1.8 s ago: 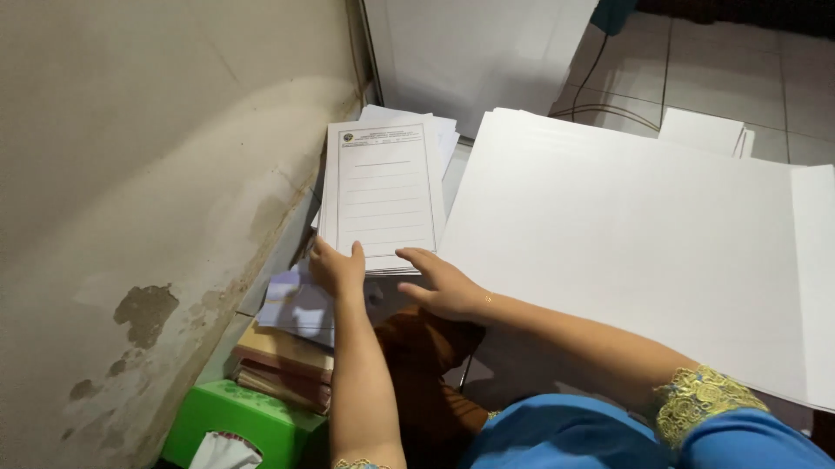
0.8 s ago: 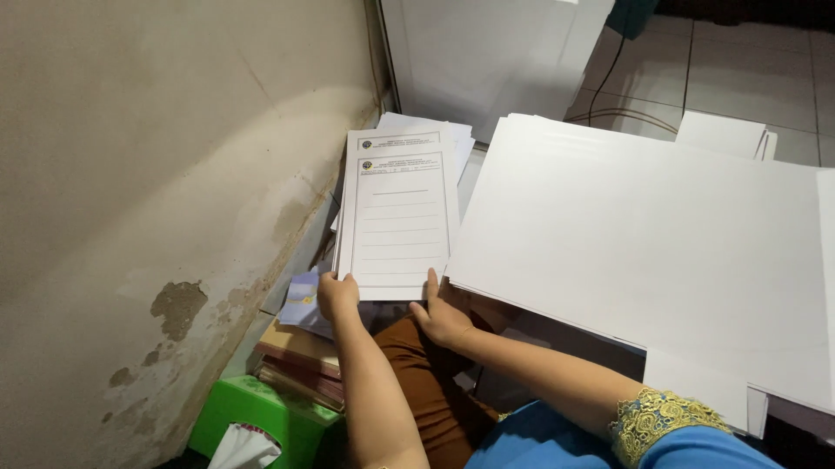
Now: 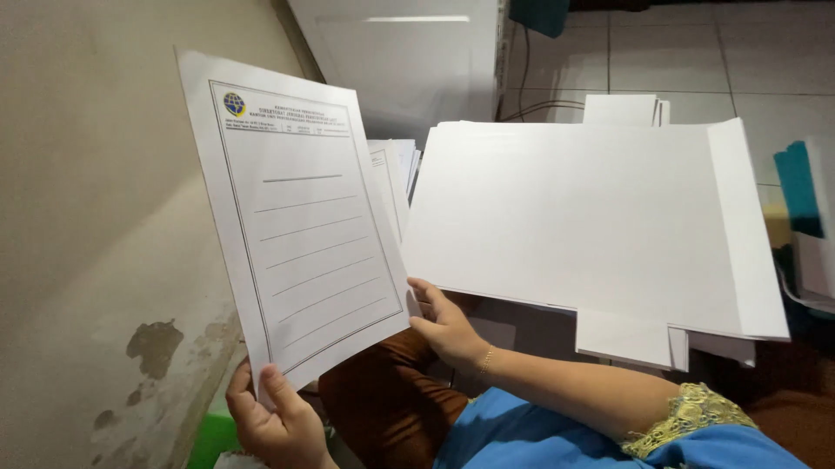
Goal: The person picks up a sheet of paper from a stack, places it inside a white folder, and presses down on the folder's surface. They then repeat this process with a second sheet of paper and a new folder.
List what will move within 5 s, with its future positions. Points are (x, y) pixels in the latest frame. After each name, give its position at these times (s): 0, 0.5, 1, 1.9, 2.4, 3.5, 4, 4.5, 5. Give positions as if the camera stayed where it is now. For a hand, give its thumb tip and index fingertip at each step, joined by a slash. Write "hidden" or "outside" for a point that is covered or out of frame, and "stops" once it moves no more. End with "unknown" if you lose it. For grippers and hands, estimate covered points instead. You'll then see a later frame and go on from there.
white folder with printed letterhead cover: (307, 228) (642, 191) (661, 230) (580, 225) (575, 221) (574, 216) stops
left hand: (265, 372)/(253, 369) (531, 277)/(512, 251) (561, 307)/(539, 280) (530, 302)/(515, 307) (521, 300)/(507, 288) (591, 254)/(561, 217) (585, 253)/(562, 216) (578, 250)/(556, 215) (577, 250)/(554, 215)
right hand: (416, 323)/(408, 281) (694, 326)/(709, 292) (707, 323)/(729, 304) (709, 328)/(724, 315) (766, 330)/(759, 316) (696, 312)/(718, 283) (671, 144)/(703, 133) (664, 240)/(694, 213) (634, 329)/(663, 253)

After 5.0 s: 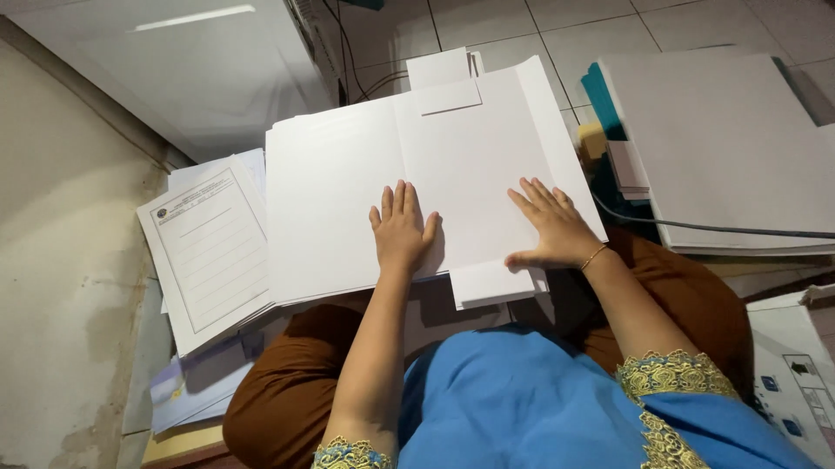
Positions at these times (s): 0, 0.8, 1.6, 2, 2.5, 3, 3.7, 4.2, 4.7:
right hand: (503, 267)/(508, 192) (504, 242)/(521, 210) (494, 119)/(512, 97) (521, 213)/(545, 184) (441, 278)/(439, 239) (513, 214)/(538, 184) (493, 118)/(512, 96) (522, 220)/(543, 189) (451, 280)/(441, 246)

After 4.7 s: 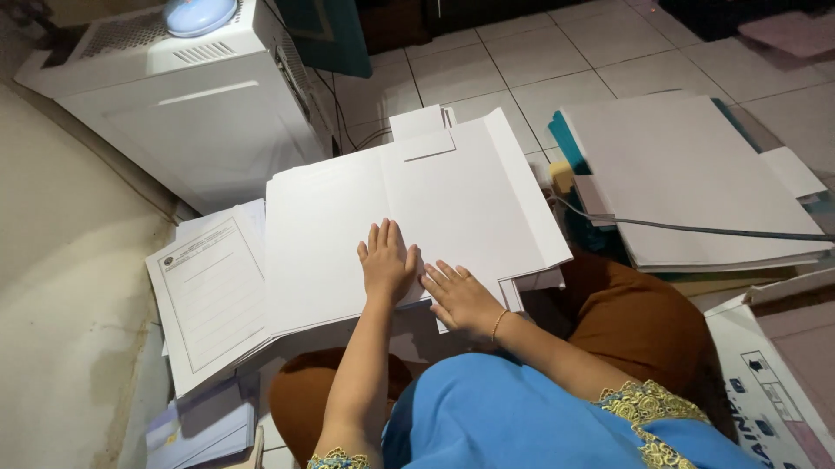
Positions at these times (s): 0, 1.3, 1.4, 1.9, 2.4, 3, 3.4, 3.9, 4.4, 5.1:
left hand: (415, 247)/(394, 225) (416, 250)/(395, 228) (416, 249)/(394, 227) (417, 248)/(394, 227) (429, 248)/(400, 224) (423, 174)/(394, 153) (428, 135)/(402, 126) (430, 146)/(406, 125) (425, 210)/(390, 190) (429, 215)/(394, 189)
right hand: (432, 308)/(422, 276) (472, 185)/(491, 163) (481, 205)/(501, 180) (440, 296)/(450, 260) (474, 306)/(498, 244) stops

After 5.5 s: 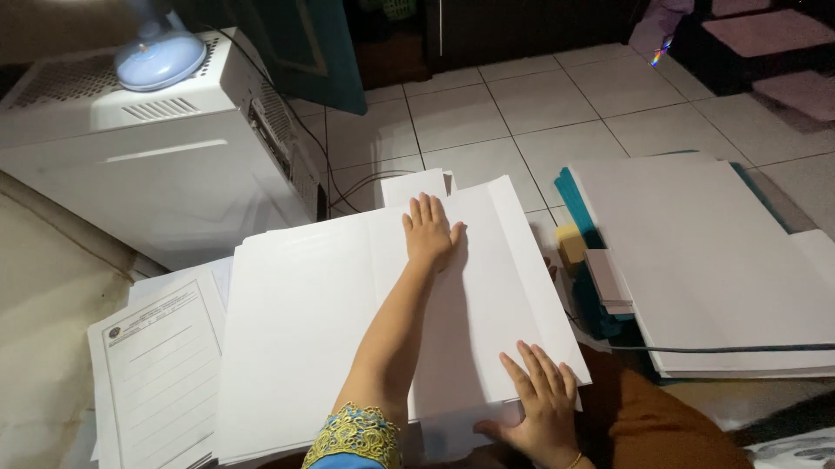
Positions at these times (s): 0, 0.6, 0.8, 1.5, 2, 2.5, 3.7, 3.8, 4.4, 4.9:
left hand: (458, 225)/(431, 198) (409, 238)/(374, 218) (420, 271)/(378, 251) (431, 320)/(385, 291) (453, 211)/(409, 198) (416, 223)/(382, 199) (421, 260)/(379, 238) (415, 233)/(371, 220) (417, 224)/(388, 198) (417, 306)/(380, 278)

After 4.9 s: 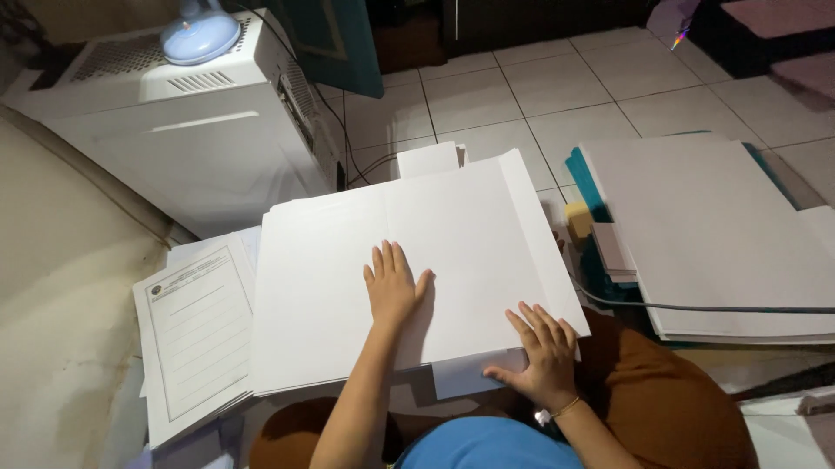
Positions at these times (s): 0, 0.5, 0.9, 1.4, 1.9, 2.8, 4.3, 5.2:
left hand: (428, 271)/(394, 245) (440, 316)/(404, 285) (426, 204)/(388, 191) (490, 208)/(475, 175) (433, 257)/(398, 233) (377, 336)/(335, 318) (343, 337)/(296, 325) (394, 342)/(351, 317)
right hand: (481, 374)/(508, 313) (481, 378)/(510, 314) (480, 376)/(510, 316) (476, 376)/(508, 316) (480, 374)/(509, 314) (435, 341)/(461, 301) (489, 314)/(526, 284) (469, 328)/(488, 286)

